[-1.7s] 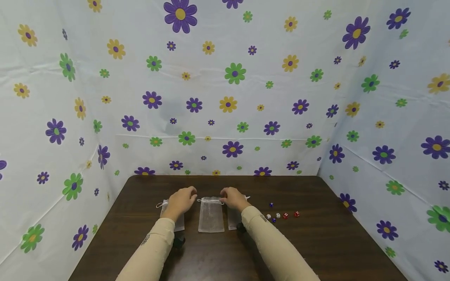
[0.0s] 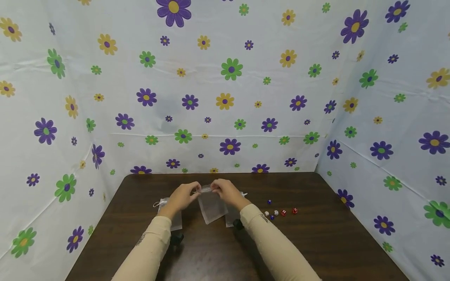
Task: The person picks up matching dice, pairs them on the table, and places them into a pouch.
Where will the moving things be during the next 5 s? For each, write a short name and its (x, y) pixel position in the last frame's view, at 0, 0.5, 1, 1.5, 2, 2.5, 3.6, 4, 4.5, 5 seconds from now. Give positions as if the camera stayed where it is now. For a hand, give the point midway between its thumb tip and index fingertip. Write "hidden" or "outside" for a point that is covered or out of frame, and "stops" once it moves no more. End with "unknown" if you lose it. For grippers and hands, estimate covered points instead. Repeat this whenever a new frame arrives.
sheer white drawstring pouch: (211, 205) (207, 191) (204, 202) (202, 205) stops
blue die: (269, 202) (269, 202) (269, 202) (269, 202) (269, 202) (269, 202) (264, 199) (262, 197) (254, 203) (255, 202)
left hand: (200, 194) (199, 191) (197, 207) (196, 210) stops
right hand: (211, 191) (211, 196) (210, 208) (209, 211) (208, 211) (212, 206) (267, 201) (263, 200) (255, 205) (255, 206)

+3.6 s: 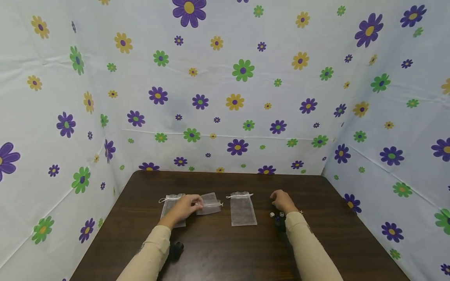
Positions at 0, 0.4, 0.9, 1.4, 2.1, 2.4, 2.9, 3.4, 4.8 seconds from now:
blue die: (270, 200) (269, 198) (260, 203) (262, 203) stops
blue die: (278, 218) (278, 218) (278, 218) (278, 218) (278, 218) (278, 218) (277, 216) (270, 205) hidden
right hand: (273, 202) (269, 201) (261, 206) (261, 207) (282, 220) (280, 221) (281, 220) (272, 207) (265, 208)

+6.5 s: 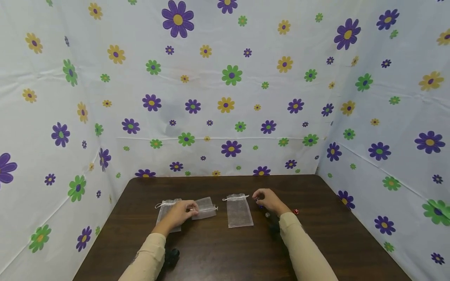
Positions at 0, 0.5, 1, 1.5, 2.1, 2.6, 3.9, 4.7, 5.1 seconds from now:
blue die: (257, 202) (234, 191) (208, 194) (209, 217) stops
blue die: hidden hidden (262, 207) (262, 207) (262, 207) (262, 207) (259, 204) (219, 194) (209, 196)
right hand: (256, 202) (233, 191) (205, 196) (201, 201) (226, 187) (255, 199) (259, 207) (217, 196) (207, 199)

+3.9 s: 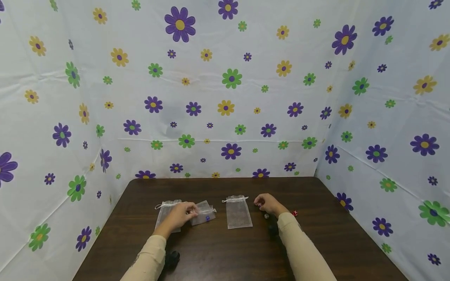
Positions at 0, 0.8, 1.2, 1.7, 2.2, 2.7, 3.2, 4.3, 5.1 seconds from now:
blue die: (259, 205) (219, 194) (209, 197) (205, 201) (211, 216) stops
left hand: (196, 216) (198, 216) (199, 216) (198, 216) (198, 216) (197, 216) (196, 215) (194, 211) (193, 206)
right hand: (258, 208) (217, 197) (207, 200) (203, 202) (208, 203) (209, 210) (210, 214) (210, 209) (210, 204)

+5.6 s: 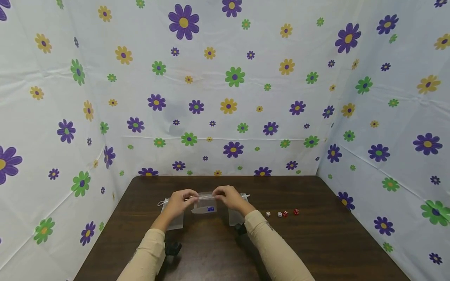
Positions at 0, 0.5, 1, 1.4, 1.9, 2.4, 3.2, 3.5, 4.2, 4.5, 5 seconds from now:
blue die: (209, 209) (208, 209) (202, 216) (203, 218) stops
blue die: (212, 208) (212, 207) (208, 215) (209, 216) stops
right hand: (213, 199) (213, 195) (213, 194) (213, 194) (213, 194) (214, 193) (219, 194) (220, 195) stops

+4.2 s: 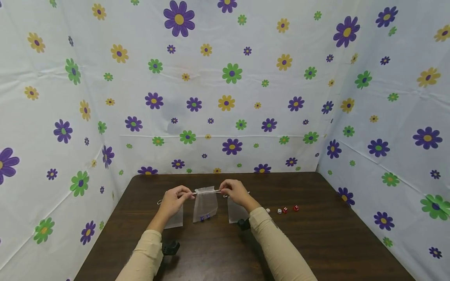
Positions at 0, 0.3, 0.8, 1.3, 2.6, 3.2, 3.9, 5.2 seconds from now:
sheer white drawstring pouch: (205, 205) (205, 205) (205, 205) (205, 205) (208, 206) (208, 206) (206, 205) (205, 214)

